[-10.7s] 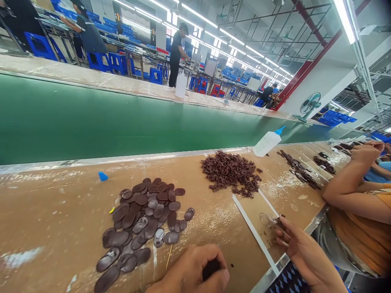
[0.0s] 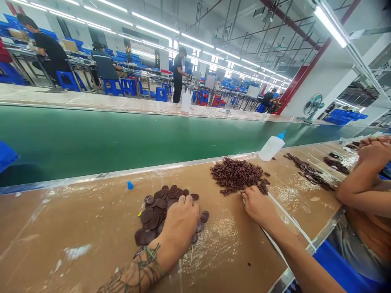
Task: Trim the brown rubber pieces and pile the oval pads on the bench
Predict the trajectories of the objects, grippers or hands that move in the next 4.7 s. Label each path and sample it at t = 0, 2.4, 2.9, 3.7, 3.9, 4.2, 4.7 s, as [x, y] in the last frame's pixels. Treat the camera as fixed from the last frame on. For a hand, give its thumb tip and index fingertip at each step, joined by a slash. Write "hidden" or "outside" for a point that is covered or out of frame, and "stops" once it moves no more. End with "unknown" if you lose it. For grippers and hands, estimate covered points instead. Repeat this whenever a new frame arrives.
small brown rubber figure: hidden [263, 257] [297, 224] [293, 222] stops
left hand: [190, 213]/[195, 214] [249, 252]/[237, 265] [247, 256]/[236, 267] stops
right hand: [245, 194]/[244, 198] [272, 256]/[259, 255] [296, 219]/[293, 221] [290, 219]/[290, 220] stops

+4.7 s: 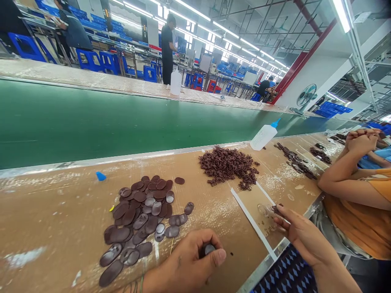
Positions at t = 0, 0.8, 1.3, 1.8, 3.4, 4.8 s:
small brown rubber figure: [276, 209] [237, 240] [265, 234] [286, 229] [221, 248] [216, 242]
brown oval pad: [209, 249] [210, 238] [209, 232] [214, 230] [211, 234] [209, 239]
left hand: [230, 253]/[218, 260] [220, 240]/[218, 243] [212, 229]/[219, 229] [214, 231]/[221, 231] [220, 239]/[215, 245] [210, 245]/[208, 247]
right hand: [276, 208]/[276, 207] [241, 240]/[228, 234] unknown

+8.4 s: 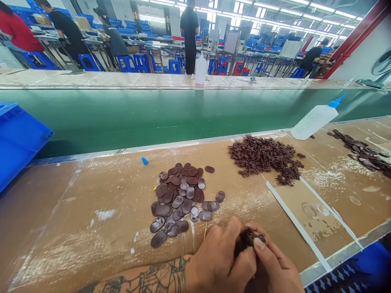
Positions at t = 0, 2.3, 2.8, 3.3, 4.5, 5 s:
small brown rubber figure: [248, 238] hidden outside hidden hidden hidden

